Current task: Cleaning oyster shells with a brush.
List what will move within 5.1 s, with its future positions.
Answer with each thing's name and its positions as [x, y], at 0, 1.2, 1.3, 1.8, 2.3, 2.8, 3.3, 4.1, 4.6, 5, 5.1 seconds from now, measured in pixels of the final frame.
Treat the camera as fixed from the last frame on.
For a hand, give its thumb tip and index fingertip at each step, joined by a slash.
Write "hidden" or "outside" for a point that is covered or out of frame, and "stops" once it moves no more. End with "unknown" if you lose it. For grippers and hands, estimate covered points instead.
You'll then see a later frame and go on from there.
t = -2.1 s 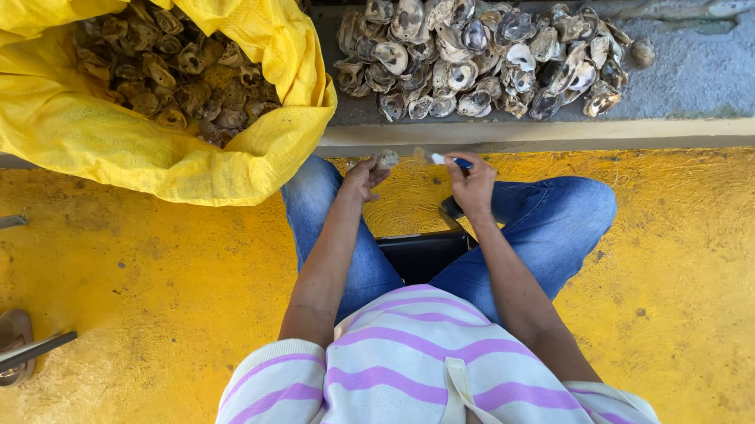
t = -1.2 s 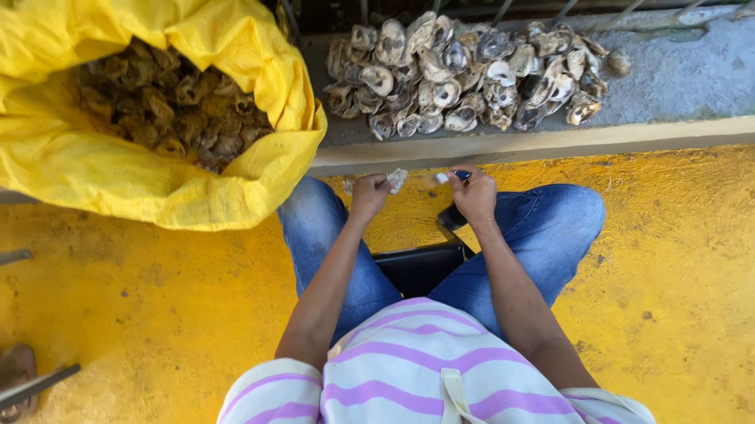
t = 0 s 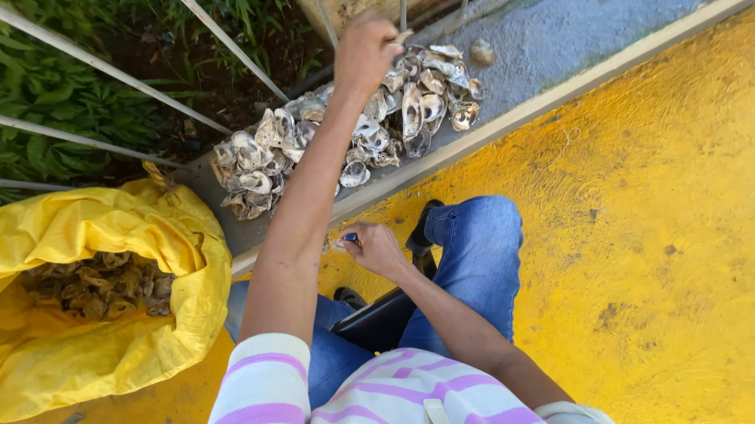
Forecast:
paintbrush with white and blue handle: [342, 241] [351, 246] [344, 252] [339, 258] [350, 261] [356, 263] [345, 266] [336, 259] [336, 269] [348, 251] [338, 264]
grey-white oyster shell: hidden hidden hidden hidden hidden hidden [186, 313] [325, 272] stops
left hand: [398, 50]/[388, 51] [401, 106]/[423, 90] [363, 164]/[375, 150] [88, 313]/[89, 305] [129, 274]/[125, 270] [112, 288]/[108, 292] [191, 318]/[183, 303] [329, 281]/[317, 261] [332, 276]/[323, 256] stops
right hand: [340, 245]/[343, 239] [349, 247]/[348, 238] [346, 251]/[347, 244] [340, 254]/[345, 248] [351, 256]/[357, 249] [355, 258]/[360, 250] [348, 262]/[351, 256] [339, 263]/[340, 258] [344, 256]/[345, 253] [351, 253]/[353, 247] [347, 255]/[348, 251]

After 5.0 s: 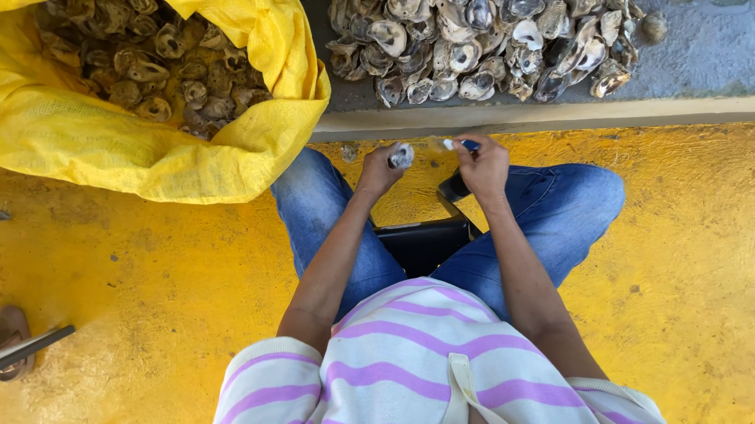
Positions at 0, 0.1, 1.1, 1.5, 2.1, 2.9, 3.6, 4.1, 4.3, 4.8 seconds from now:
grey-white oyster shell: [401, 155] [400, 157] [389, 152] [399, 150] [398, 155] [394, 145] [393, 146] [396, 149] [398, 152] [436, 107]
left hand: [402, 168]/[402, 144] [403, 167]/[405, 142] [385, 144]/[393, 144] [395, 144]/[397, 146] [398, 151]/[402, 153] [389, 148]/[393, 148] [391, 147]/[394, 149] [393, 150]/[395, 153] [392, 154]/[395, 155] [440, 117]/[438, 102]
right hand: [455, 147]/[459, 142] [459, 144]/[458, 142] [477, 140]/[471, 138] [467, 142]/[466, 139] [472, 138]/[469, 138] [471, 139]/[470, 137] [463, 141]/[463, 137] [456, 143]/[459, 137] [450, 147]/[450, 142] [460, 144]/[465, 141]

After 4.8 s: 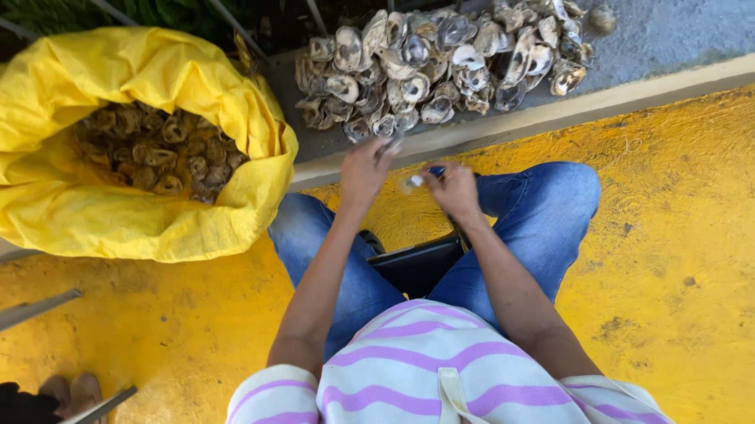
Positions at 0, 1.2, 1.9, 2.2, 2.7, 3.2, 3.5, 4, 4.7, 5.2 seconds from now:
paintbrush with white and blue handle: [419, 179] hidden [405, 195] [402, 201] [409, 201] [418, 191] [445, 170] [420, 184] stops
grey-white oyster shell: [390, 145] [592, 13] hidden hidden hidden hidden hidden hidden hidden hidden
white oyster shell with dark spot: hidden hidden hidden hidden hidden [295, 174] [391, 186] stops
left hand: [396, 153]/[392, 140] [574, 37]/[581, 34] [164, 155]/[156, 140] [151, 144]/[147, 145] [148, 149]/[142, 144] [274, 182]/[276, 187] [378, 180]/[381, 180] [380, 186]/[383, 189] stops
right hand: [424, 173]/[429, 169] [413, 173]/[422, 156] [403, 189]/[408, 182] [403, 194]/[408, 188] [409, 195]/[414, 189] [429, 183]/[432, 179] [467, 162]/[464, 160] [430, 181]/[432, 179] [423, 183]/[426, 179] [424, 179]/[426, 178]

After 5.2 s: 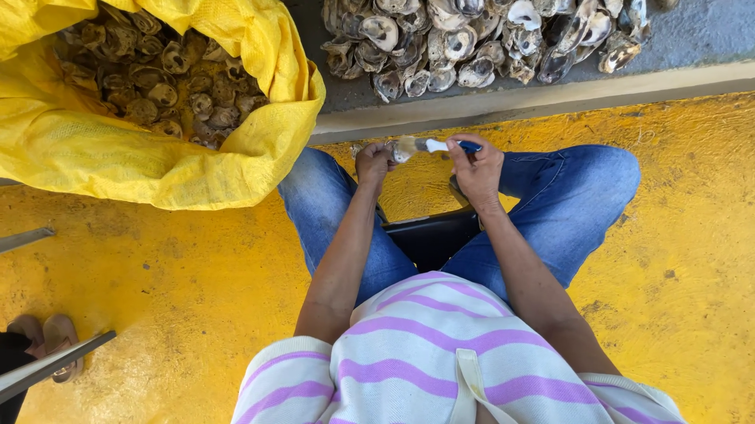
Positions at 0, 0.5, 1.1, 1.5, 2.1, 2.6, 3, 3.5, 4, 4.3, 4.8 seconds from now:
paintbrush with white and blue handle: [436, 145] [437, 147] [472, 128] [486, 121] [475, 125] [453, 132] [456, 117] [481, 118] [466, 114] [449, 120] [451, 129]
white oyster shell with dark spot: [401, 152] [404, 148] [411, 146] [426, 142] [425, 146] [421, 150] [428, 148] [420, 137] [403, 140] stops
left hand: [391, 145]/[392, 150] [390, 143]/[393, 145] [403, 152]/[400, 148] [417, 162]/[419, 155] [417, 166]/[419, 161] [417, 166]/[421, 161] [418, 167]/[420, 165] [412, 154]/[413, 152] [401, 146]/[397, 145] stops
right hand: [447, 143]/[449, 142] [441, 147]/[447, 144] [486, 123]/[487, 124] [509, 115]/[506, 116] [484, 109]/[484, 113] [458, 116]/[464, 115] [464, 104]/[466, 109] [490, 100]/[494, 106] [481, 105]/[481, 105] [460, 115]/[461, 116] [460, 124]/[461, 120]

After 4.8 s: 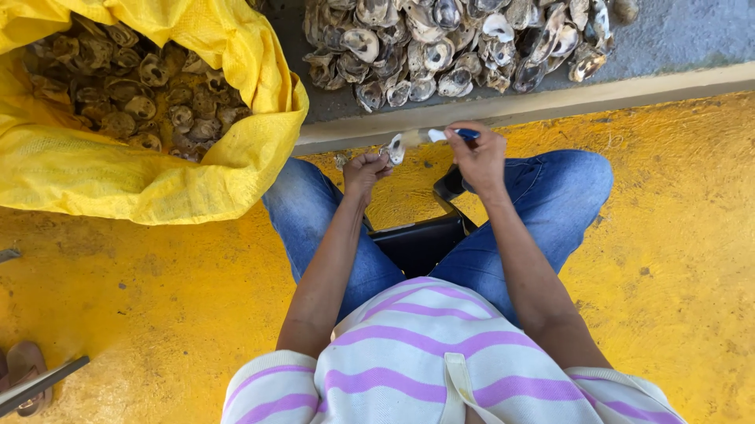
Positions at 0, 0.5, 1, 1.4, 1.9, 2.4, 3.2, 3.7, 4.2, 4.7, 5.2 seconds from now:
paintbrush with white and blue handle: [439, 135] [541, 94] [601, 59] outside [710, 13] [658, 36] [459, 152] [440, 147] [429, 175] [462, 159] [459, 148]
white oyster shell with dark spot: [394, 150] [444, 133] [547, 96] [707, 43] [641, 42] stops
small white and purple oyster shell: hidden hidden hidden hidden hidden hidden [357, 149] [383, 156] [386, 146] [404, 156] [397, 148]
left hand: [385, 154]/[383, 157] [432, 140]/[429, 139] [528, 102]/[522, 102] [484, 126]/[489, 121] [355, 150]/[359, 139] [159, 117]/[159, 110] [343, 155]/[346, 155] [379, 157]/[382, 160] [379, 153]/[381, 154] [405, 160]/[402, 153] [393, 160]/[386, 151]
right hand: [447, 131]/[448, 127] [546, 137]/[541, 111] [568, 101]/[573, 92] [720, 43]/[721, 54] [675, 28]/[684, 44] [649, 66]/[639, 73] [489, 158]/[488, 148] [462, 154]/[462, 148] [439, 177]/[441, 169] [486, 165]/[481, 158] [484, 158]/[479, 148]

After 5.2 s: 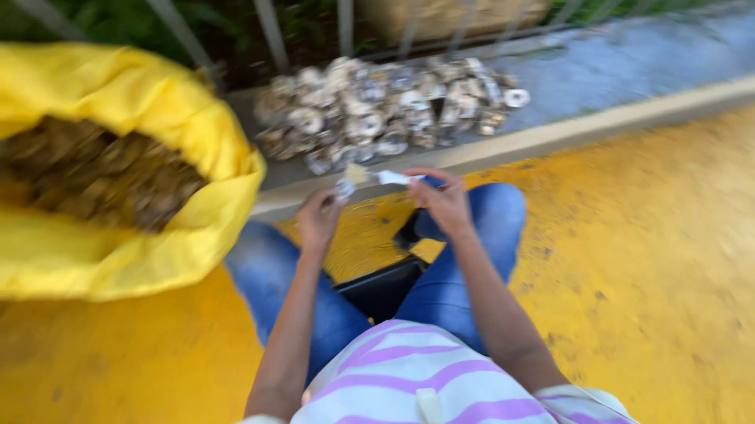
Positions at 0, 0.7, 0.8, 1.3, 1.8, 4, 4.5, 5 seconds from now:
paintbrush with white and blue handle: [392, 178] [355, 183] [347, 191] [362, 186] [309, 190] hidden [438, 141] [379, 183]
small white and purple oyster shell: [343, 190] [305, 202] [300, 202] [320, 221] [284, 216] hidden hidden hidden
small grey oyster shell: hidden hidden hidden hidden hidden hidden [101, 205] [326, 215]
left hand: [342, 200]/[334, 193] [310, 210]/[290, 191] [311, 209]/[286, 190] [322, 230]/[299, 208] [291, 231]/[263, 212] [115, 220]/[100, 215] [107, 220]/[73, 209] [309, 213]/[325, 206]
right hand: [413, 182]/[408, 176] [373, 181]/[368, 175] [368, 182]/[363, 177] [374, 181]/[372, 171] [310, 194]/[300, 187] unknown

